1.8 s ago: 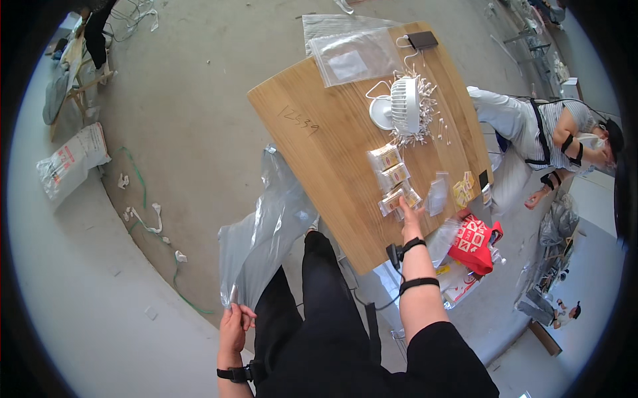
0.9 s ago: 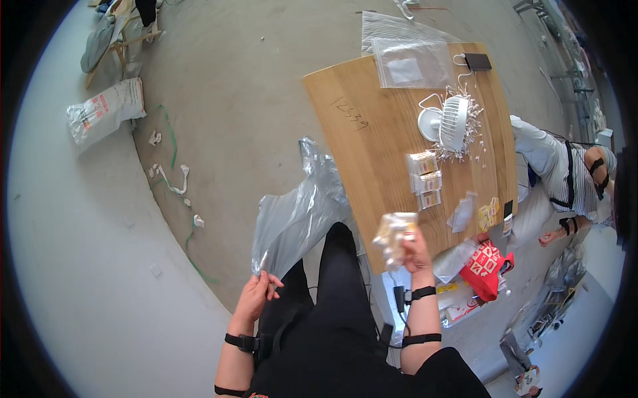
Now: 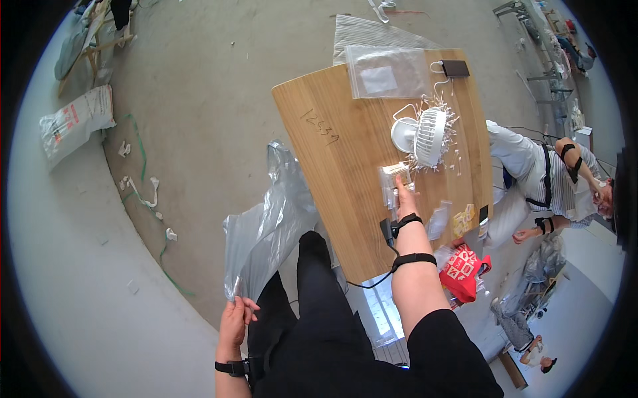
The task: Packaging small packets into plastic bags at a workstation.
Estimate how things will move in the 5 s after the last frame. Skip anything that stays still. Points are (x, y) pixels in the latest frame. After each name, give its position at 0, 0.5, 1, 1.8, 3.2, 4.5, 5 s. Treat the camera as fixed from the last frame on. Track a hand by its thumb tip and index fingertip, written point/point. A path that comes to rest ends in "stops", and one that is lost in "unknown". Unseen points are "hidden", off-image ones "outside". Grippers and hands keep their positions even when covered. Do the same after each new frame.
large translucent gray plastic bag: (266, 224) (267, 231) (265, 230) (252, 239) (145, 217) outside outside
bunch of cotton swab packets: (393, 197) (384, 203) (385, 210) hidden hidden hidden hidden
bunch of cotton swab packets: (394, 175) (394, 175) (394, 175) (394, 175) (222, 196) hidden hidden
left hand: (234, 300)/(247, 304) (235, 302)/(248, 308) (236, 302)/(248, 302) (224, 314)/(235, 308) (115, 274)/(134, 277) (82, 26)/(84, 29) unknown
right hand: (391, 179)/(404, 190) (376, 191)/(397, 190) (380, 199)/(384, 201) (315, 217)/(317, 200) (252, 188)/(253, 177) outside outside

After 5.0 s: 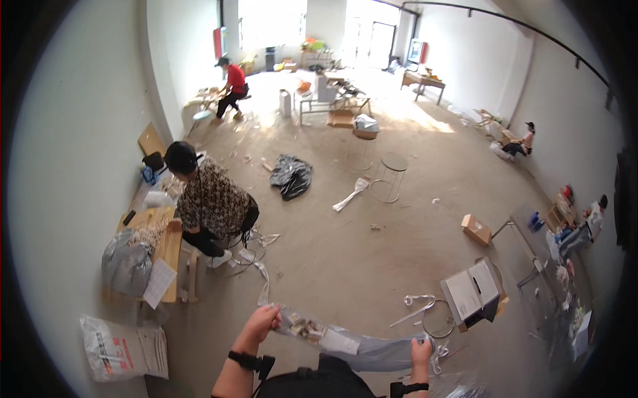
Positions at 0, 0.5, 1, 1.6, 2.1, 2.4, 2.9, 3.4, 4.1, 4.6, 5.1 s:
large translucent gray plastic bag: (347, 346) (343, 243) (330, 181) (282, 146) (247, 141) (234, 148) (212, 163) (210, 182) stops
left hand: (278, 303)/(279, 316) (284, 231)/(288, 237) (284, 169)/(286, 174) (252, 157)/(253, 159) (232, 156)/(232, 158) (228, 160)/(226, 163) (217, 175)/(216, 178) (222, 198)/(220, 205) (230, 205)/(229, 212) (225, 196)/(221, 203) (223, 193)/(219, 201)
right hand: (413, 338)/(418, 335) (384, 231)/(390, 228) (362, 177)/(365, 176) (308, 132)/(306, 131) (255, 124)/(256, 124) (236, 132)/(237, 133) (213, 146)/(210, 149) (208, 162)/(202, 167) stops

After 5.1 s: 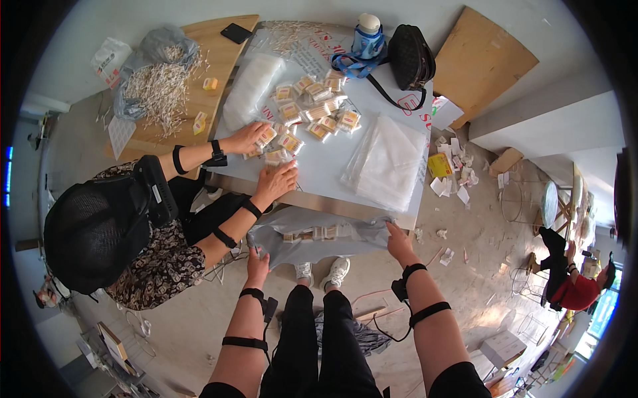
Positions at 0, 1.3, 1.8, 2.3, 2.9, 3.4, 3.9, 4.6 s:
left hand: (269, 255)/(255, 240) (268, 255)/(256, 241) (266, 256)/(263, 252) (265, 259)/(257, 246) (266, 259)/(258, 246) (266, 259)/(258, 247) (263, 256)/(258, 251) (261, 259)/(252, 248)

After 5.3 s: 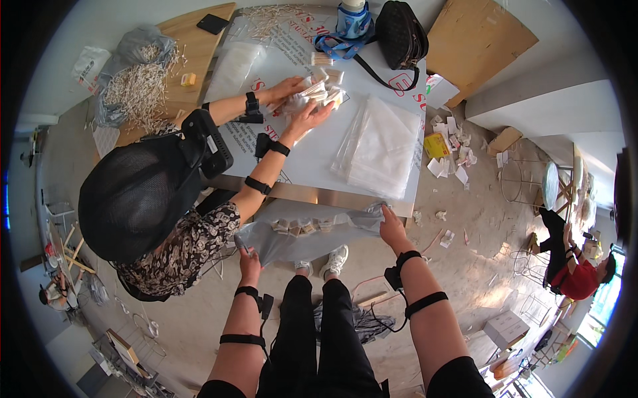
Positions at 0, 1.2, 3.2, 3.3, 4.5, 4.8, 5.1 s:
large translucent gray plastic bag: (310, 230) (297, 226) (313, 225) (312, 225) (316, 230) (319, 233) (340, 269)
left hand: (255, 253)/(244, 241) (251, 256)/(246, 250) (243, 226)/(243, 222) (243, 226)/(244, 222) (260, 253)/(256, 248) (280, 259)/(277, 259) (303, 261)/(300, 257)

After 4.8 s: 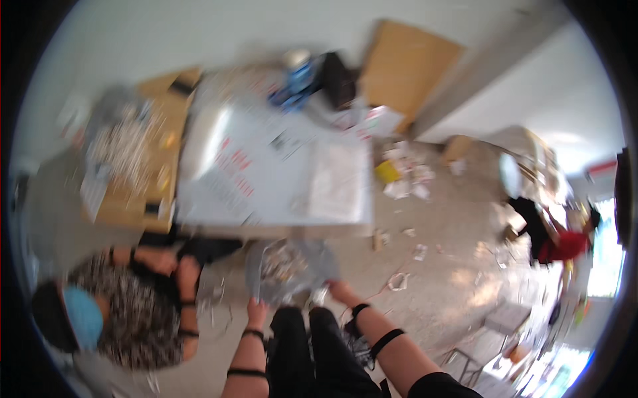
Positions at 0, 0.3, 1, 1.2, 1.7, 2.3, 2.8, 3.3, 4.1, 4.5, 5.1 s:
large translucent gray plastic bag: (291, 270) (314, 293) (325, 391) outside outside outside outside hidden hidden hidden hidden
left hand: (262, 299)/(260, 299) (280, 292)/(277, 290) (350, 362)/(343, 356) outside outside outside outside unknown
right hand: (331, 287)/(323, 283) (343, 308)/(340, 303) outside outside outside unknown

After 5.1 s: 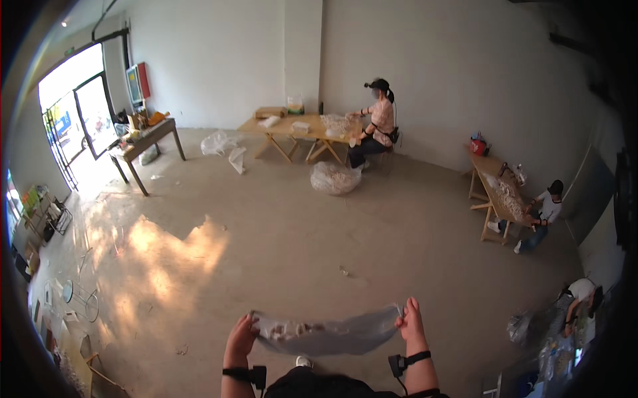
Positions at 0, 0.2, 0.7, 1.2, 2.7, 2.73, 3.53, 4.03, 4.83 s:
large translucent gray plastic bag: (327, 333) (333, 281) (321, 191) (317, 154) (292, 126) (291, 126) (294, 120) (305, 119) (329, 124)
white block of stacked swab packets: (300, 127) (300, 127) (300, 127) (300, 127) (301, 124) (301, 125) (298, 152) hidden hidden
left hand: (247, 317)/(253, 313) (259, 254)/(267, 258) (271, 181)/(276, 188) (285, 145)/(286, 152) (289, 124)/(291, 130) (289, 124)/(291, 130) (285, 116)/(287, 122) (295, 116)/(299, 121) (316, 120)/(319, 124)
right hand: (412, 297)/(411, 293) (414, 259)/(412, 260) (374, 174)/(377, 180) (357, 143)/(363, 150) (306, 130)/(307, 123) (305, 131)/(307, 124) (298, 148)/(300, 154) (323, 145)/(324, 146) (332, 152)/(332, 154)

